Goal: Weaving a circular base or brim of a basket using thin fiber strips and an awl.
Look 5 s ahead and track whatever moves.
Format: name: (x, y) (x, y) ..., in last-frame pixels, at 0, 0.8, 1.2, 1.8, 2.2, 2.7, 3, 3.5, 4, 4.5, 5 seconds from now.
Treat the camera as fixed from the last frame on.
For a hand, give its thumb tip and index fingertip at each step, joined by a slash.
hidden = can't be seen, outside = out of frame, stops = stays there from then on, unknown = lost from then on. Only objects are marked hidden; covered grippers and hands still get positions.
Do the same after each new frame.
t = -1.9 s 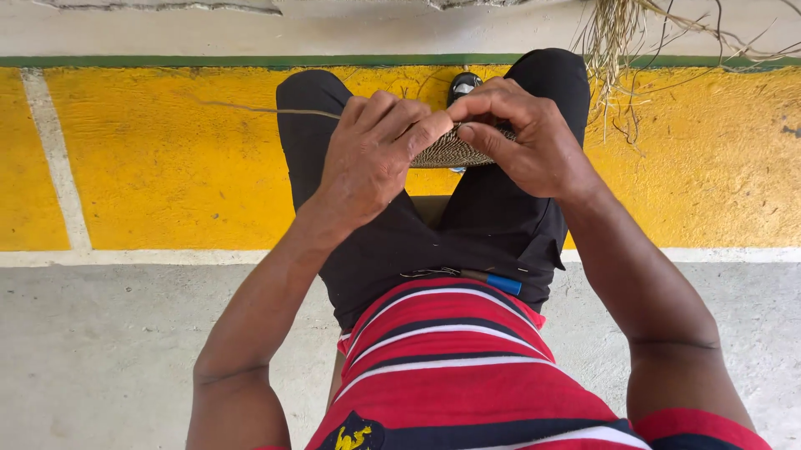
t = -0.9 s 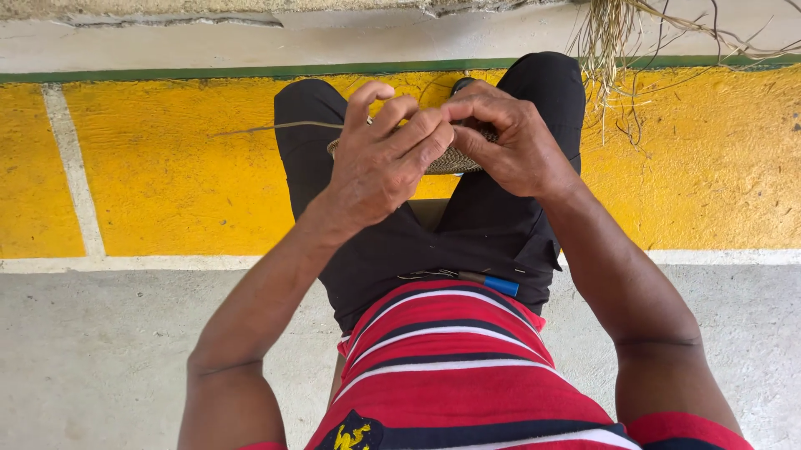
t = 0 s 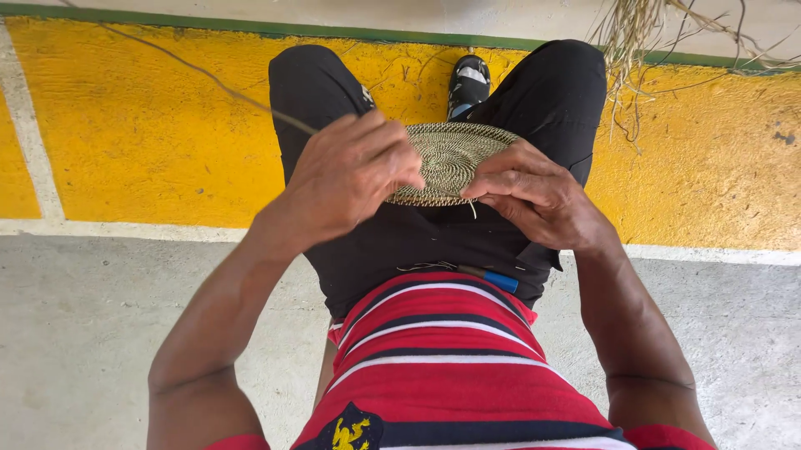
round woven basket base: (444, 162) (467, 164) (455, 148) (460, 127) (458, 130) (447, 130) (449, 130) (452, 134) (458, 151) (449, 139) (440, 139)
blue-handled awl: (488, 276) (488, 276) (488, 276) (469, 270) (504, 266) (503, 174) (508, 179) (496, 179) (492, 208) (486, 191) (481, 184)
left hand: (416, 186)/(413, 180) (460, 178)/(461, 148) (466, 136)/(471, 120) (468, 102)/(475, 88) (478, 107)/(476, 101) (475, 104)/(474, 101) (467, 102)/(475, 99) (471, 118)/(478, 110) (459, 147)/(473, 128) (463, 134)/(462, 110) (451, 130)/(446, 106)
right hand: (480, 204)/(467, 193) (490, 167)/(481, 138) (486, 145)/(497, 116) (475, 294)/(477, 280) (505, 290)/(505, 256) (498, 173)/(512, 140) (490, 178)/(507, 139) (483, 179)/(497, 143) (569, 134)/(561, 114) outside outside

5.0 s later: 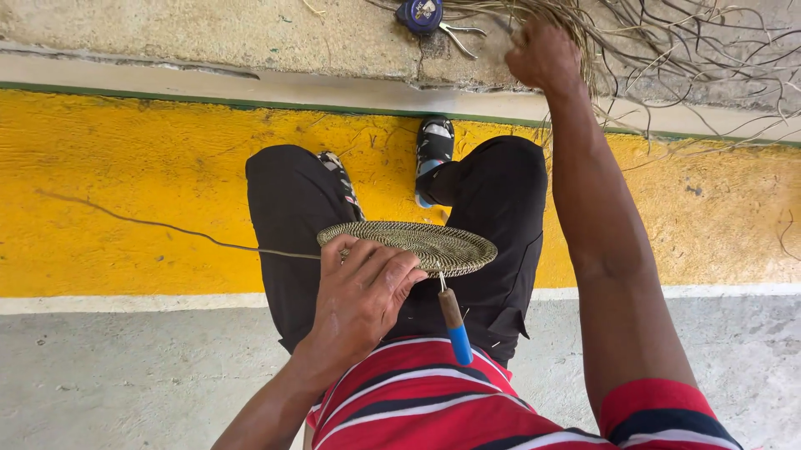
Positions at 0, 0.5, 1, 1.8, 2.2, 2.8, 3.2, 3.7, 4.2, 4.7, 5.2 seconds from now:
round woven basket base: (413, 246) (415, 243) (434, 262) (426, 276) stops
blue-handled awl: (454, 325) (453, 323) (457, 354) (465, 379) stops
wooden-handled knife: (516, 40) hidden hidden (552, 278) (569, 318) (480, 224) (521, 202) (471, 253) (551, 223) (445, 290) (510, 21)
long pale fiber strip: hidden hidden hidden (424, 201) (401, 201) (420, 439) (420, 430) (422, 424) (422, 443) (432, 435) (484, 410)
left hand: (423, 279)/(417, 260) (424, 276)/(416, 256) (430, 292)/(420, 266) (358, 130)/(368, 131) (353, 137)/(369, 134) (446, 255)/(440, 234) (439, 246)/(442, 252) (448, 260)/(442, 258) (438, 295)/(438, 292) (424, 288)/(424, 289) (396, 321)/(406, 312)
right hand: (522, 50)/(528, 35) outside/(494, 6) unknown

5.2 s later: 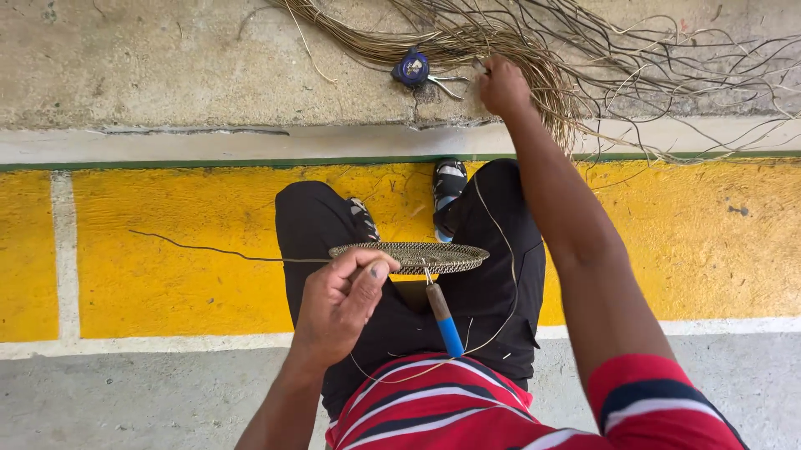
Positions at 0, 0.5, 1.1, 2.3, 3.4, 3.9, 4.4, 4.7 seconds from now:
round woven basket base: (411, 257) (416, 252) (400, 265) (416, 236) (412, 238) (426, 245) (421, 247) (416, 246)
blue-handled awl: (443, 319) (438, 309) (438, 312) (457, 344) (472, 352) stops
wooden-handled knife: (482, 67) (480, 114) stops
long pale fiber strip: (469, 352) (477, 298) (400, 148) (534, 377) (494, 298) (490, 288) (444, 264) (457, 289)
left hand: (382, 269)/(394, 270) (432, 264)/(433, 253) (271, 219)/(267, 212) (419, 212)/(418, 213) (417, 231)/(415, 219) (426, 243)/(415, 231) (423, 242)/(421, 232) (424, 239)/(424, 227)
right hand: (479, 77)/(489, 70) (470, 249)/(458, 244) (744, 128)/(726, 145) (475, 363)/(476, 352) (439, 239)/(443, 236) (435, 226)/(429, 222) (463, 104)/(452, 130) (435, 189)/(426, 191)

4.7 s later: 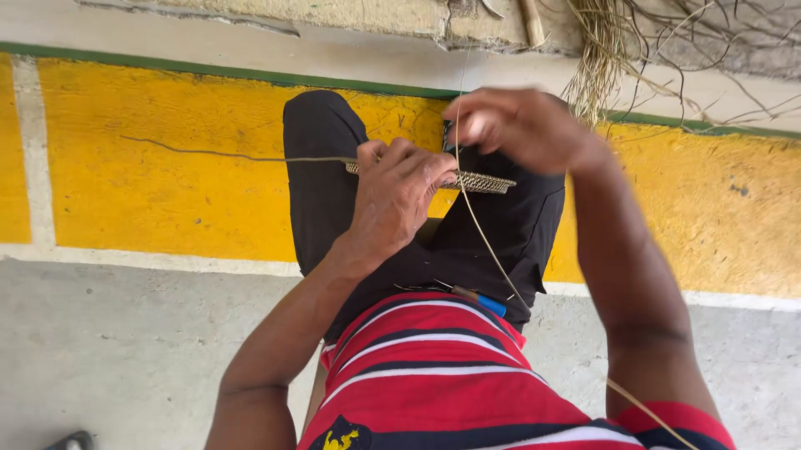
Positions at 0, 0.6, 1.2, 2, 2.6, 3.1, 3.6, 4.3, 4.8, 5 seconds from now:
round woven basket base: (448, 180) (444, 180) (460, 167) (457, 210) (449, 176) (444, 173) (444, 174) (437, 168) (437, 173) (439, 176)
long pale fiber strip: (482, 234) (468, 235) (494, 243) hidden hidden (496, 219) (437, 89) (521, 201) (633, 216) (495, 197)
left hand: (452, 174)/(455, 160) (451, 174)/(455, 160) (452, 157)/(453, 143) (440, 186)/(451, 183) (456, 157)/(462, 153) (471, 158)/(460, 144) (468, 135)/(456, 140) (445, 145)/(466, 127) (445, 153)/(464, 129) (443, 163)/(466, 136)
right hand: (474, 116)/(460, 120) (495, 120)/(484, 128) (467, 2)/(448, 25) unknown

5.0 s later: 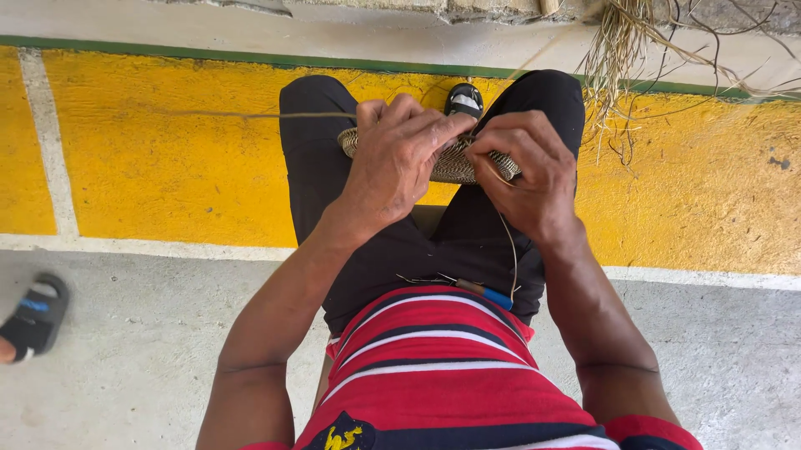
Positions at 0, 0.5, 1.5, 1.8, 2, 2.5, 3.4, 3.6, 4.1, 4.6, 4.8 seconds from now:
round woven basket base: (444, 159) (453, 170) (452, 162) (457, 161) (455, 160) (457, 167) (457, 157) (455, 157) (457, 158) (457, 155) (463, 159)
long pale fiber strip: (503, 181) (693, 266) (528, 130) (510, 270) (514, 214) (462, 240) (477, 179) (465, 161) (462, 68) (450, 88) (515, 217)
left hand: (449, 146)/(474, 117) (441, 170)/(481, 145) (442, 159)/(478, 129) (459, 151)/(471, 134) (459, 150)/(467, 135) (463, 160)/(479, 141) (460, 142)/(477, 125) (464, 144)/(482, 130) (465, 145)/(483, 131) (458, 137)/(473, 126) (470, 150)/(474, 139)
right hand: (473, 155)/(477, 145) (477, 161)/(461, 142) (513, 64)/(510, 51) (478, 117)/(477, 106) (476, 107)/(476, 96) (463, 49)/(478, 73) (465, 71)/(459, 114) (465, 54)/(482, 84) (456, 65)/(467, 96) (455, 22)/(475, 48) (472, 3)/(477, 26)

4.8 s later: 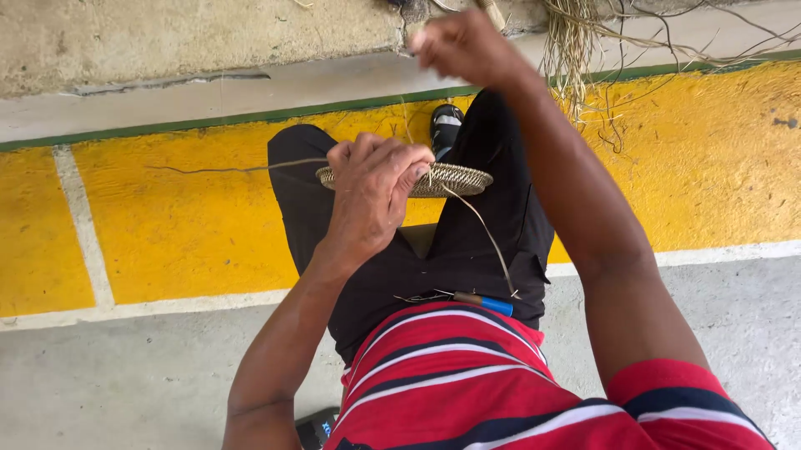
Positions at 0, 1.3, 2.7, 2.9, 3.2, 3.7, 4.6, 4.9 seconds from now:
round woven basket base: (423, 180) (422, 180) (419, 167) (421, 173) (425, 170) (417, 172) (410, 176) (407, 172)
wooden-handled knife: (493, 15) (450, 173) (460, 14) stops
long pale fiber strip: (482, 225) (376, 82) (414, 123) (427, 91) (454, 82) (574, 110) (407, 102) (512, 153)
left hand: (427, 171)/(430, 160) (432, 161)/(438, 137) (419, 158)/(422, 147) (423, 159)/(421, 149) (425, 153)/(430, 143) (412, 150)/(422, 135) (407, 144)/(410, 130) (406, 148)/(407, 132)
right hand: (420, 39)/(430, 57) (457, 183)/(466, 151) (420, 111)/(426, 141) (423, 116)/(422, 123) (477, 34)/(477, 46) (623, 48)/(563, 70) (605, 180)/(630, 156) (442, 170)/(452, 167)

